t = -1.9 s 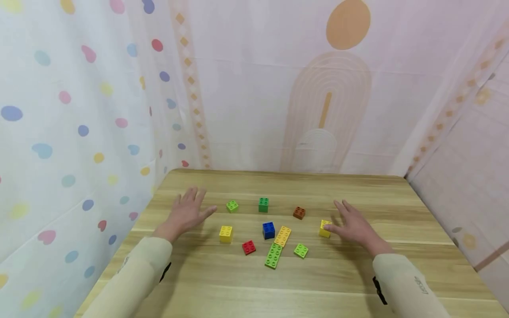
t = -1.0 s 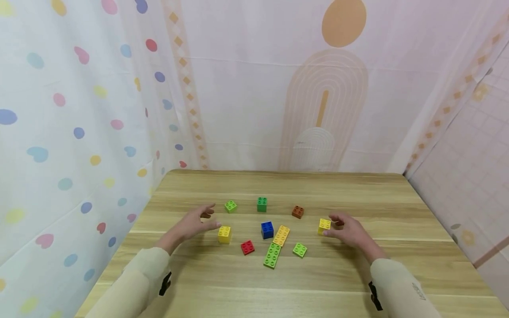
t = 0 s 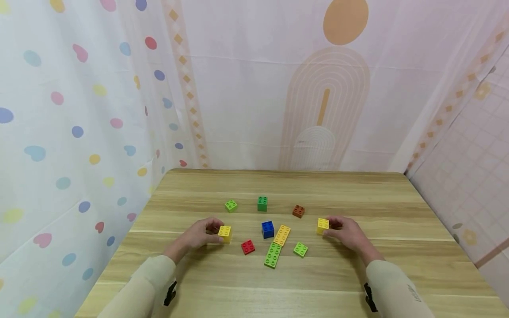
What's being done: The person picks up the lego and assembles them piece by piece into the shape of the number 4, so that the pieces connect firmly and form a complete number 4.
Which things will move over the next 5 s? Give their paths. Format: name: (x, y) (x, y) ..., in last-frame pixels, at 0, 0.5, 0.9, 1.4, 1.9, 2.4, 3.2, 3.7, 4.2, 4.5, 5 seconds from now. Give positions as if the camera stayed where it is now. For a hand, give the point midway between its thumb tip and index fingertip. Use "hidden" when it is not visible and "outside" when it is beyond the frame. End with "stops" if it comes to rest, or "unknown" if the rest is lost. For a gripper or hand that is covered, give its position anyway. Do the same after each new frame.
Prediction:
yellow square brick: (225, 234) (225, 232) (230, 220) (252, 203) (280, 203) (296, 211) (299, 217) stops
yellow square brick: (323, 226) (312, 226) (307, 225) (303, 225) (298, 225) stops
left hand: (213, 231) (213, 229) (218, 218) (241, 203) (267, 203) (282, 209) (287, 216) (288, 217) (288, 217) (288, 216) (272, 208)
right hand: (311, 226) (301, 224) (296, 223) (293, 222) (288, 222) (287, 223) (286, 223) (286, 223) (290, 218) (288, 212) (286, 214)

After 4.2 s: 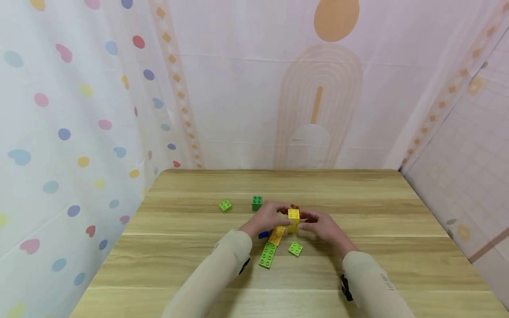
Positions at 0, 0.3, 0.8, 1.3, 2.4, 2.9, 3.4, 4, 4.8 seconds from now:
long lime green plate: (267, 256) (267, 256) (267, 256) (267, 256) (268, 253) (266, 254) (266, 254) (263, 235) (273, 204)
left hand: (282, 217) (283, 216) (266, 208) (252, 222) (258, 248) (254, 251) (255, 256) (252, 237) (260, 207)

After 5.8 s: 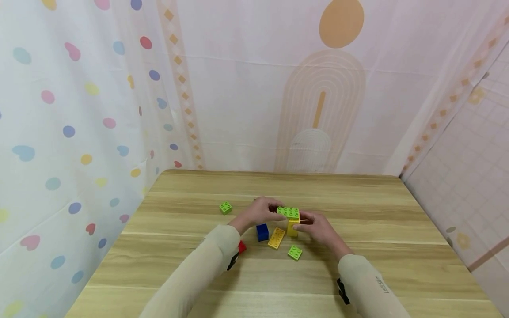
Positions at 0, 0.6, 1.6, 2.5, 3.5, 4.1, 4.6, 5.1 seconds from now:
left hand: (274, 212) (274, 215) (274, 216) (275, 216) (251, 216) (257, 243) (255, 236) (264, 239)

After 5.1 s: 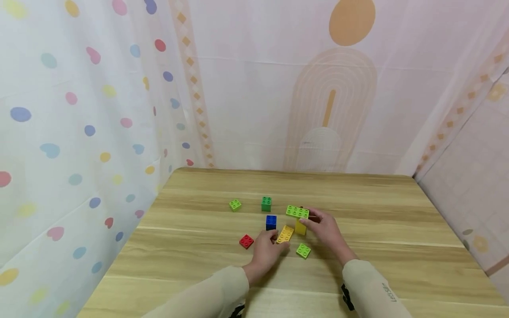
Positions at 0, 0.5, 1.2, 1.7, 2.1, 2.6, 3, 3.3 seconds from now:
long yellow-orange plate: (285, 235) (285, 235) (282, 236) (277, 235) (272, 217) (275, 206) (283, 207) (286, 208)
left hand: (272, 236) (275, 237) (270, 237) (264, 236) (260, 219) (262, 207) (269, 206) (272, 209)

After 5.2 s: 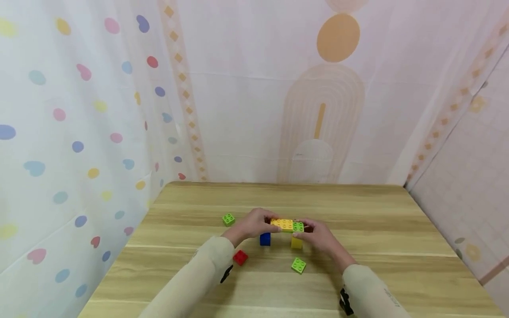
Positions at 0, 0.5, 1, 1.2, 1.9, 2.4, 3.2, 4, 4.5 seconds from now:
red square brick: (240, 258) (240, 258) (240, 258) (240, 258) (240, 258) (240, 258) (241, 256) (243, 244) (252, 231)
left hand: (270, 224) (269, 224) (254, 219) (243, 221) (227, 244) (228, 252) (230, 256) (232, 246) (242, 231)

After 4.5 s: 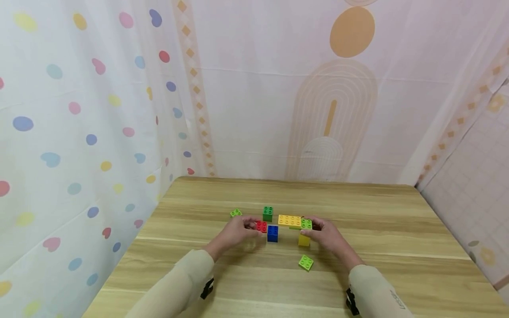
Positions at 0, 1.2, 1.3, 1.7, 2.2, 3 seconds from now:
red square brick: (261, 227) (278, 226) (280, 226) (282, 227) stops
left hand: (250, 227) (267, 224) (268, 224) (269, 222) stops

